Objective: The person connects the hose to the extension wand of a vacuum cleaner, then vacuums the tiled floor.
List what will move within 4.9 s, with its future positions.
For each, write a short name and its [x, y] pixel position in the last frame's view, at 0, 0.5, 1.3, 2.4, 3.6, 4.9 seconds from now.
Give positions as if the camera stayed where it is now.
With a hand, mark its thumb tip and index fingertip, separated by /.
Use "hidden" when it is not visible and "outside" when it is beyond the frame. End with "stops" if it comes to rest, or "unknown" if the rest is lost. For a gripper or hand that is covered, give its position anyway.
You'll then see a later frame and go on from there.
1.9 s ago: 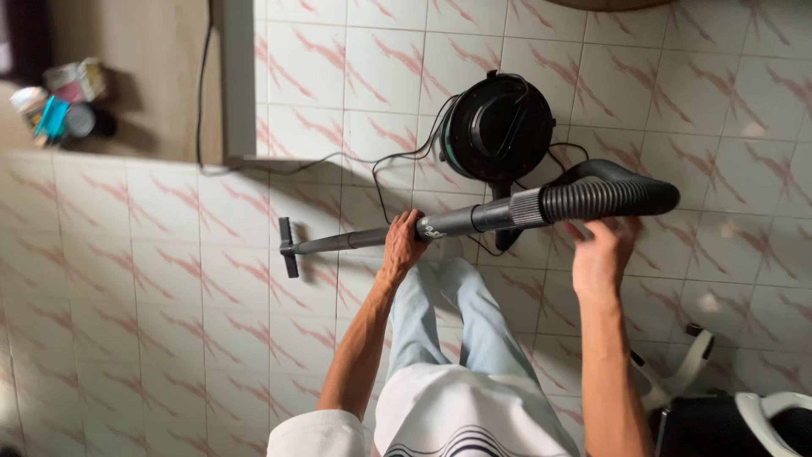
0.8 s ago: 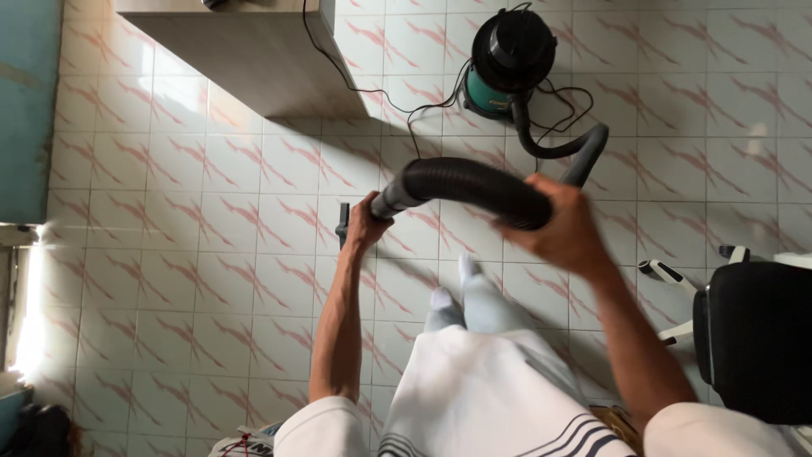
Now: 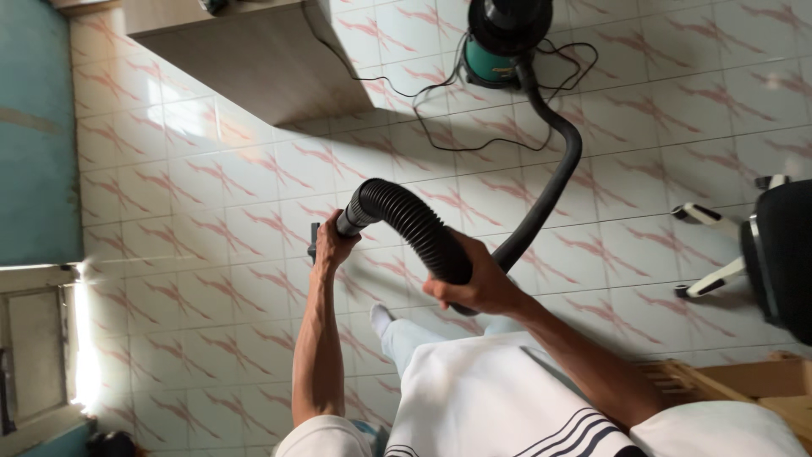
vacuum wand with floor nozzle: [330, 234] [253, 252] [165, 334] outside outside outside
black ribbed vacuum hose: [419, 226] [229, 302] [164, 369] [144, 441] outside outside
left hand: [358, 234]/[348, 217] [269, 258]/[262, 237] [207, 317]/[193, 305] [81, 428]/[101, 419] outside outside
right hand: [428, 290]/[428, 262] [223, 367]/[233, 337] [125, 360]/[157, 330] outside/[68, 442] outside outside

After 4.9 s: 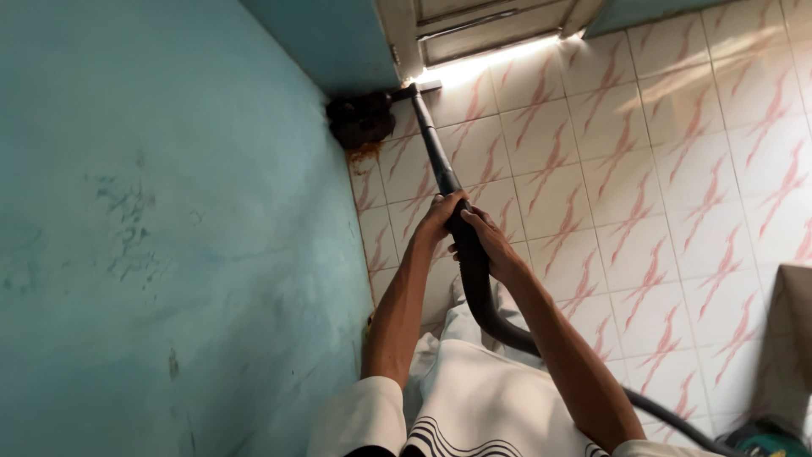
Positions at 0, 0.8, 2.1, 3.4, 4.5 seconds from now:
vacuum wand with floor nozzle: [433, 146] [456, 170] [440, 191] [422, 132] [453, 190]
black ribbed vacuum hose: [477, 286] [493, 310] [487, 341] [455, 265] [498, 330]
left hand: [463, 194]/[457, 202] [480, 203]/[479, 208] [470, 219]/[475, 224] [450, 167]/[453, 173] [479, 218]/[483, 222]
right hand: [467, 213]/[465, 205] [491, 372]/[496, 364] [470, 282]/[466, 258] [446, 206]/[437, 190] [489, 263]/[501, 235]

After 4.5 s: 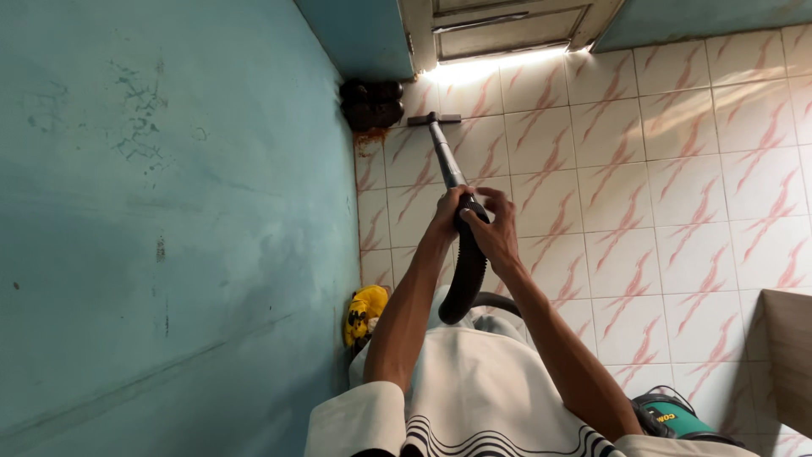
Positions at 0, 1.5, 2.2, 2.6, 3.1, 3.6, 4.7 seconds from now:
vacuum wand with floor nozzle: [445, 157] [439, 126] [453, 146] [455, 139] [454, 101] [449, 89] [453, 131]
black ribbed vacuum hose: [467, 277] [460, 241] [485, 265] [486, 258] [477, 223] [469, 212] [480, 254]
left hand: [467, 186]/[471, 191] [458, 166]/[457, 167] [481, 197]/[476, 187] [485, 191]/[471, 183] [476, 153]/[476, 147] [464, 140]/[469, 132] [478, 182]/[475, 176]
right hand: [466, 212]/[480, 189] [467, 168]/[456, 170] [490, 190]/[479, 187] [497, 182]/[484, 178] [484, 145]/[473, 141] [472, 134]/[464, 131] [488, 174]/[479, 171]

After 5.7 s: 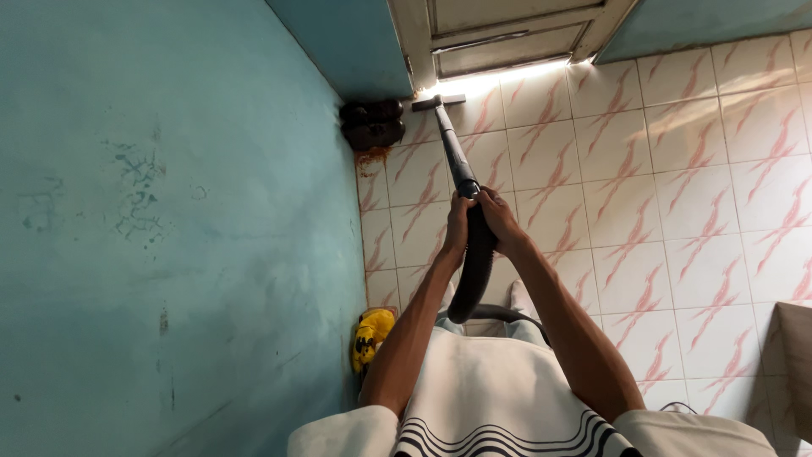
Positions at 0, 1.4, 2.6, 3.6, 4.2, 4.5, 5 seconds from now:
vacuum wand with floor nozzle: [453, 146] [509, 166] [511, 150] [514, 160] [504, 127] [507, 131] [509, 152]
black ribbed vacuum hose: [476, 269] [532, 297] [529, 279] [535, 292] [516, 254] [520, 259] [538, 288]
left hand: [470, 202]/[473, 194] [529, 225]/[531, 221] [522, 208]/[528, 206] [530, 221]/[532, 215] [516, 184]/[519, 180] [516, 189]/[520, 186] [538, 214]/[535, 202]
right hand: [476, 192]/[466, 190] [542, 216]/[527, 208] [536, 201]/[525, 195] [543, 212]/[530, 205] [525, 180]/[516, 175] [526, 184]/[515, 181] [549, 203]/[542, 192]

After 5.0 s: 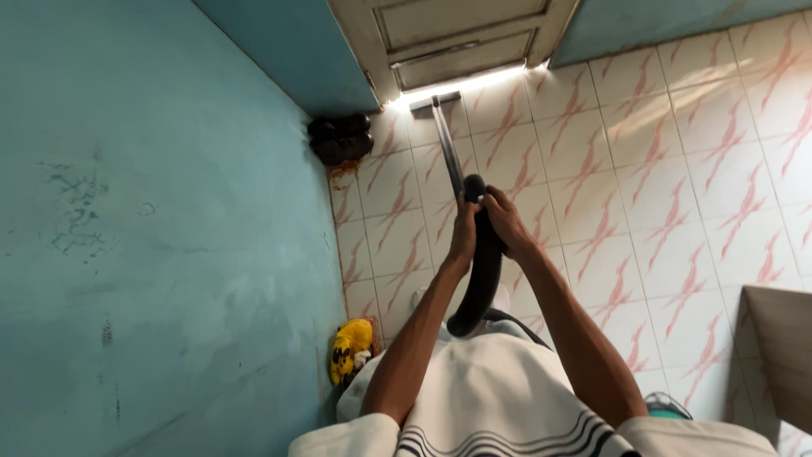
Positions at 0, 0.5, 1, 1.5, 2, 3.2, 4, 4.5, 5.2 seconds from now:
vacuum wand with floor nozzle: [449, 152] [449, 152] [456, 165] [458, 205] [432, 198] [445, 175] [434, 140] [447, 117] [454, 129]
black ribbed vacuum hose: [483, 279] [472, 270] [453, 238] [446, 257] [458, 312] [439, 307] [484, 273] [482, 247] [479, 256]
left hand: [475, 208]/[476, 198] [474, 213]/[470, 206] [454, 204]/[457, 212] [448, 234]/[454, 239] [460, 281]/[466, 281] [428, 246]/[444, 264] [445, 197]/[482, 210] [457, 176]/[479, 180] [465, 181]/[460, 174]
right hand: [486, 198]/[482, 188] [483, 209]/[488, 197] [470, 245]/[473, 247] [459, 269]/[468, 270] [424, 228]/[433, 231] [434, 206]/[441, 205] [463, 207]/[463, 191] [467, 175]/[466, 158] [478, 177]/[473, 165]

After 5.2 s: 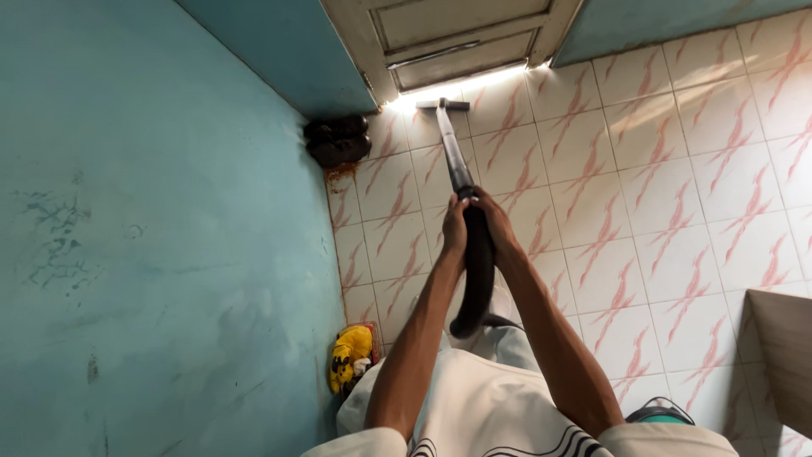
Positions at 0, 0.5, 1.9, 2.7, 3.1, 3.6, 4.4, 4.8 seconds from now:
vacuum wand with floor nozzle: [453, 150] [454, 183] [466, 163] [501, 259] [518, 245] [535, 164] [537, 158] [535, 229]
black ribbed vacuum hose: [478, 277] [498, 322] [501, 299] [524, 395] [544, 389] [561, 309] [561, 303] [560, 369]
left hand: [464, 201]/[459, 191] [486, 257]/[471, 234] [515, 256]/[482, 223] [550, 368]/[520, 323] [571, 357]/[539, 315] [595, 262]/[548, 225] [595, 242]/[555, 222] [595, 313]/[555, 283]
right hand: [477, 200]/[472, 185] [491, 243]/[481, 224] [489, 203]/[475, 212] [518, 287]/[511, 283] [534, 279]/[525, 270] [552, 206]/[539, 204] [550, 203]/[542, 194] [549, 262]/[541, 256]

